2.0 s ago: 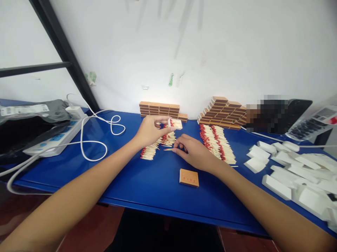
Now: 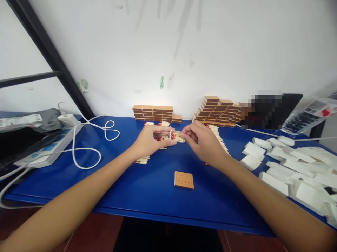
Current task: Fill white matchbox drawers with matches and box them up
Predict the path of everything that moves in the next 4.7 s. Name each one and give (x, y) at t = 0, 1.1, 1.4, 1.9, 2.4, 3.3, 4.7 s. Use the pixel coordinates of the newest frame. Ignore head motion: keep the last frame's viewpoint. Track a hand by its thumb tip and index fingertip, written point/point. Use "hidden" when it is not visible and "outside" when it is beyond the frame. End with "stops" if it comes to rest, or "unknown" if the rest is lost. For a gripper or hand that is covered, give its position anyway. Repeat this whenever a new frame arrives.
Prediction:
white matchbox drawer with matches: (177, 137) (176, 139) (168, 127) (166, 125) (167, 127) (166, 128) (175, 138)
red-tipped match: hidden hidden hidden (160, 149) (161, 151) (167, 154) (176, 136)
left hand: (177, 144)/(174, 130) (177, 146)/(177, 134) (169, 134)/(165, 123) (167, 131)/(163, 120) (168, 133)/(163, 122) (167, 134)/(164, 123) (175, 145)/(174, 132)
right hand: (182, 134)/(183, 136) (181, 138)/(184, 138) (180, 136)/(181, 138) (166, 150)/(166, 151) (168, 149)/(168, 152) (172, 150)/(173, 154) (179, 139)/(180, 139)

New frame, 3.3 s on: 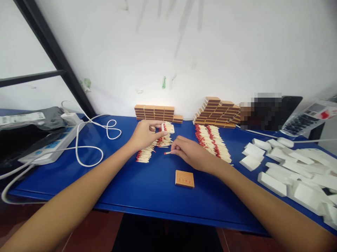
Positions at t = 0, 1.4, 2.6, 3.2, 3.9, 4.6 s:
white matchbox drawer with matches: (168, 127) (176, 137) (176, 135) (170, 126) stops
red-tipped match: (168, 153) (178, 135) (177, 135) hidden hidden hidden
left hand: (169, 133)/(166, 122) (177, 144)/(176, 132) (177, 143)/(175, 130) (172, 133)/(166, 122) stops
right hand: (174, 149)/(174, 153) (181, 139)/(181, 138) (181, 137)/(181, 139) (173, 145)/(174, 146) (174, 144)/(173, 147) (171, 149)/(171, 151)

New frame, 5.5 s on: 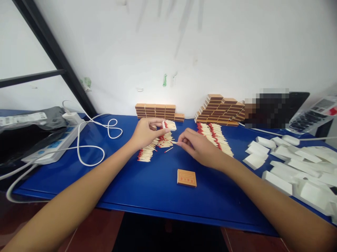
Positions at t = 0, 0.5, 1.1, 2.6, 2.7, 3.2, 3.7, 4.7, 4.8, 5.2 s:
white matchbox drawer with matches: (169, 125) (178, 134) (177, 133) (171, 128) (171, 128) (171, 131) (179, 139) (173, 129) (176, 129) (176, 131)
orange matchbox sleeve: (186, 178) (186, 178) (186, 178) (186, 178) (186, 178) (186, 178) (186, 178) (186, 148) (191, 134) (189, 131)
red-tipped match: (175, 143) (180, 131) (179, 133) hidden hidden hidden hidden hidden hidden hidden
red-tipped match: (168, 150) (168, 150) (168, 150) (170, 152) (170, 152) (177, 141) (180, 135) hidden hidden hidden
left hand: (170, 132)/(167, 122) (178, 142)/(176, 130) (176, 140)/(174, 129) (173, 134)/(169, 124) (172, 134)/(169, 125) (174, 137)/(170, 129) (178, 145)/(178, 134) (175, 133)/(170, 125) (176, 136)/(172, 126) (176, 138)/(174, 126)
right hand: (178, 142)/(179, 145) (182, 135)/(183, 137) (184, 135)/(185, 137) (176, 151)/(177, 151) (175, 151)/(176, 150) (181, 140)/(182, 142) (184, 134)/(184, 136) (184, 157)/(187, 148) (187, 142)/(192, 134) (185, 138)/(188, 130)

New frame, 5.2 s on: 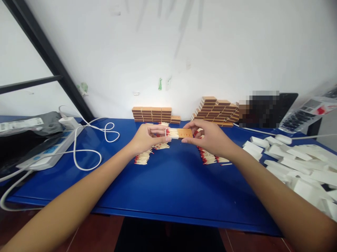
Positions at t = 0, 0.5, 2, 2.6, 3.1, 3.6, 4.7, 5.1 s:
left hand: (173, 140)/(170, 128) (172, 138)/(170, 126) (172, 134)/(172, 133) (173, 134)/(172, 130) (173, 135)/(173, 130) (173, 137)/(171, 130) (172, 130)/(175, 134) (178, 135)/(177, 145)
right hand: (181, 140)/(184, 132) (180, 139)/(184, 131) (177, 141)/(180, 134) (177, 141)/(180, 133) (177, 141)/(180, 133) (176, 142)/(180, 133) stops

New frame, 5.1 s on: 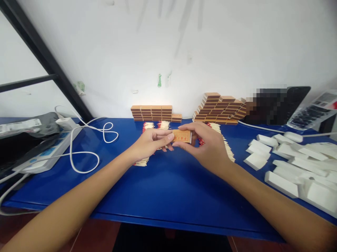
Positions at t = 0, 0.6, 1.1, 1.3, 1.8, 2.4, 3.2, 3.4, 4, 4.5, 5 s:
orange matchbox sleeve: (182, 137) (177, 142) (181, 115) (177, 115) stops
white matchbox drawer: hidden hidden hidden hidden hidden hidden (263, 121) (213, 119) (176, 137) (175, 135) (163, 123)
left hand: (178, 135)/(178, 145) (186, 150)/(179, 148) (158, 124)/(157, 121) (155, 124)/(155, 121) (154, 124)/(155, 122) (153, 124)/(154, 121) (155, 125)/(156, 122) (161, 129)/(162, 124) (175, 147)/(178, 131) (174, 141)/(174, 131) (163, 130)/(160, 120)
right hand: (174, 142)/(178, 131) (180, 147)/(167, 137) (178, 118)/(184, 112) (174, 116)/(180, 112) (176, 117)/(180, 114) (202, 117)/(206, 120) (251, 123)/(261, 115) (209, 119)/(207, 114) (178, 135)/(176, 139) (172, 135)/(172, 142) (167, 148)/(169, 149)

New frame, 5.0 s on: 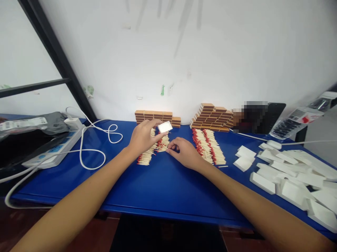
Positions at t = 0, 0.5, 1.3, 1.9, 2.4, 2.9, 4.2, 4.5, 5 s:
white matchbox drawer: (165, 127) (165, 131) (169, 139) (175, 148) (175, 147) (172, 140) (175, 144) (175, 143) (170, 138)
red-tipped match: (166, 147) (175, 149) (180, 146) (176, 148) (175, 146) hidden hidden hidden hidden
left hand: (165, 133)/(162, 124) (166, 137)/(164, 126) (168, 145)/(166, 134) (177, 156)/(174, 144) (175, 154)/(173, 144) (171, 147)/(168, 136) (174, 151)/(173, 140) (174, 151)/(172, 140) (169, 146)/(166, 135)
right hand: (167, 150)/(169, 151) (178, 153)/(180, 155) (183, 148)/(187, 151) (179, 148)/(179, 150) (181, 148)/(180, 150) (183, 146)/(182, 148) (181, 144)/(180, 146) (181, 143)/(181, 146) (177, 156)/(177, 158)

